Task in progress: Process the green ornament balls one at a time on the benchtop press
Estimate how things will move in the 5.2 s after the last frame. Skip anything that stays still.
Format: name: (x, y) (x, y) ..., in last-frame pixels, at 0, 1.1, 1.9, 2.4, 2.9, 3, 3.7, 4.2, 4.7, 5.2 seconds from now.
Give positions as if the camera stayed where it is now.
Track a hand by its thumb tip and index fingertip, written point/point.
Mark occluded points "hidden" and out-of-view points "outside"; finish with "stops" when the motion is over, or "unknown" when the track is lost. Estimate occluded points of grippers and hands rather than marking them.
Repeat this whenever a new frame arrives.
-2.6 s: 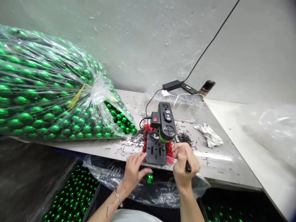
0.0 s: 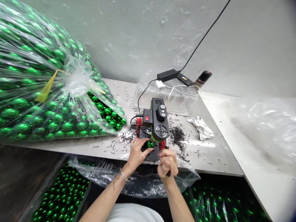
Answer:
green ornament ball: (150, 144) (138, 158) hidden hidden hidden hidden hidden hidden hidden hidden
green ornament ball: hidden hidden hidden (124, 135) (148, 145) (149, 146) (151, 147) (144, 138) (152, 148) (151, 146)
press lever with black handle: (168, 170) (182, 170) (180, 170) (179, 170) (181, 171) (181, 171) (179, 171) (179, 172) (178, 171) (174, 172)
left hand: (152, 147)/(150, 140) (137, 160)/(137, 158) (113, 124)/(117, 121) (127, 132)/(128, 128) (150, 144)/(148, 138) (150, 146)/(148, 138) (151, 147)/(149, 139) (144, 137)/(142, 132) (150, 147)/(150, 141) (150, 146)/(149, 140)
right hand: (166, 161)/(159, 163) (176, 150)/(168, 162) (174, 151)/(167, 162) (173, 152)/(167, 163) (175, 150)/(167, 162) (175, 151)/(168, 162) (173, 153)/(167, 164) (173, 153)/(167, 164) (172, 154)/(166, 163) (170, 157)/(163, 164)

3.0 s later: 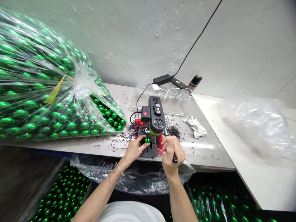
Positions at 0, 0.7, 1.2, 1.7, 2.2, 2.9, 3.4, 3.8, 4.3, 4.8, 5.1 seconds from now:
green ornament ball: (147, 141) (149, 141) (142, 134) (150, 143) (149, 141) (149, 140) (145, 146) (136, 179) hidden hidden hidden
green ornament ball: hidden hidden hidden hidden hidden hidden hidden (122, 124) (121, 125) (142, 139) (146, 141)
press lever with black handle: (174, 158) (173, 159) (173, 159) (172, 159) (169, 161) (163, 161) (179, 154) (175, 157) stops
left hand: (148, 143)/(146, 137) (149, 144)/(147, 138) (142, 136)/(141, 132) (148, 145)/(148, 139) (148, 144)/(147, 139) (149, 144)/(147, 139) (147, 151)/(146, 143) (123, 128)/(123, 125) (123, 126)/(122, 121) (143, 140)/(143, 136) (147, 144)/(147, 137)
right hand: (169, 142)/(164, 152) (168, 144)/(163, 154) (168, 144)/(163, 154) (167, 145)/(162, 153) (165, 149)/(159, 155) (162, 154)/(156, 157) (170, 137)/(165, 149) (169, 142)/(163, 152) stops

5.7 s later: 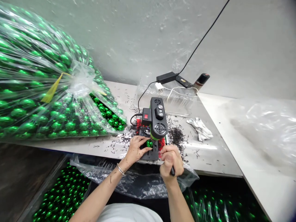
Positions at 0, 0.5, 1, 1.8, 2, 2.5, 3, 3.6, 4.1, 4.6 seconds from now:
green ornament ball: hidden hidden hidden hidden (122, 125) (141, 141) (148, 141) (149, 144) stops
press lever with black handle: (172, 170) (166, 168) (168, 169) (175, 169) (174, 169) (174, 168) (179, 166) (174, 170) (166, 168) (164, 167)
left hand: (152, 147)/(150, 140) (152, 148)/(150, 140) (152, 147)/(150, 139) (123, 126)/(124, 127) (125, 128)/(124, 125) (140, 138)/(141, 136) (149, 144)/(148, 138) (150, 147)/(150, 140) stops
right hand: (168, 155)/(161, 161) (165, 160)/(158, 163) (167, 158)/(160, 162) (169, 151)/(164, 161) (169, 151)/(164, 161) (169, 151)/(163, 161) (172, 148)/(166, 158) (169, 153)/(162, 161) (166, 160)/(158, 162) (162, 159)/(157, 162)

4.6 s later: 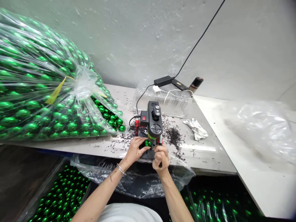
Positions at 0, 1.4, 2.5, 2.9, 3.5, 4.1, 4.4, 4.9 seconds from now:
green ornament ball: (122, 128) (137, 140) (147, 143) (147, 143) hidden hidden hidden hidden
green ornament ball: hidden (124, 127) (124, 127) (124, 127) (125, 128) (124, 128) (136, 140) (146, 142)
press lever with black handle: (160, 163) (170, 161) (163, 164) (172, 161) stops
left hand: (148, 146)/(147, 139) (137, 139)/(137, 135) (149, 146)/(148, 139) (149, 145)/(147, 139) (125, 132)/(127, 128) (126, 129)/(125, 124) (137, 140)/(137, 134) (147, 145)/(146, 138)
right hand: (159, 156)/(154, 159) (165, 146)/(159, 156) (161, 156)/(155, 158) (168, 146)/(161, 155) (166, 143)/(161, 154) (166, 145)/(161, 155) (168, 141)/(162, 152) (168, 143)/(161, 152)

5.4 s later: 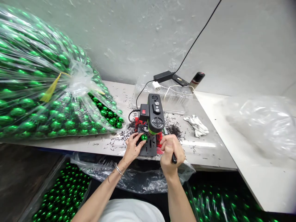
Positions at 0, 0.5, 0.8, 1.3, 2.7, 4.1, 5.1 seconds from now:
green ornament ball: hidden hidden hidden hidden (122, 124) (148, 140) (148, 140)
press lever with black handle: (173, 157) (175, 156) (169, 162) (163, 161) (172, 159) (166, 163) (168, 162)
left hand: (143, 140)/(144, 134) (148, 143)/(148, 137) (149, 143)/(148, 137) (149, 144)/(148, 137) (124, 127)/(123, 121) (150, 144)/(148, 137) (150, 143)/(148, 136)
right hand: (168, 141)/(162, 151) (169, 138)/(163, 149) (165, 147)/(159, 155) (161, 153)/(156, 156) (166, 143)/(162, 154) (162, 150)/(157, 156) (166, 148)/(159, 155)

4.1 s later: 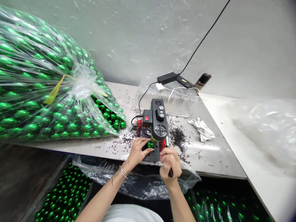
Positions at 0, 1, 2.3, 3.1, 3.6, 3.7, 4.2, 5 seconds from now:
green ornament ball: hidden hidden (124, 129) (132, 139) (133, 138) (133, 139) (142, 141) (149, 144)
press lever with black handle: (170, 171) (172, 171) (176, 164) (177, 164) (177, 163) (177, 163) (182, 160) (179, 165)
left hand: (152, 148)/(151, 140) (152, 147)/(151, 140) (128, 132)/(125, 126) (131, 137)/(132, 138) (130, 136)/(132, 136) (131, 136)/(133, 136) (143, 142)/(142, 137) (152, 147)/(150, 141)
right hand: (166, 158)/(160, 164) (170, 156)/(163, 163) (167, 150)/(164, 153) (169, 149)/(163, 154) (168, 149)/(164, 153) (169, 149)/(164, 152) (173, 140)/(167, 151) (170, 148)/(164, 151)

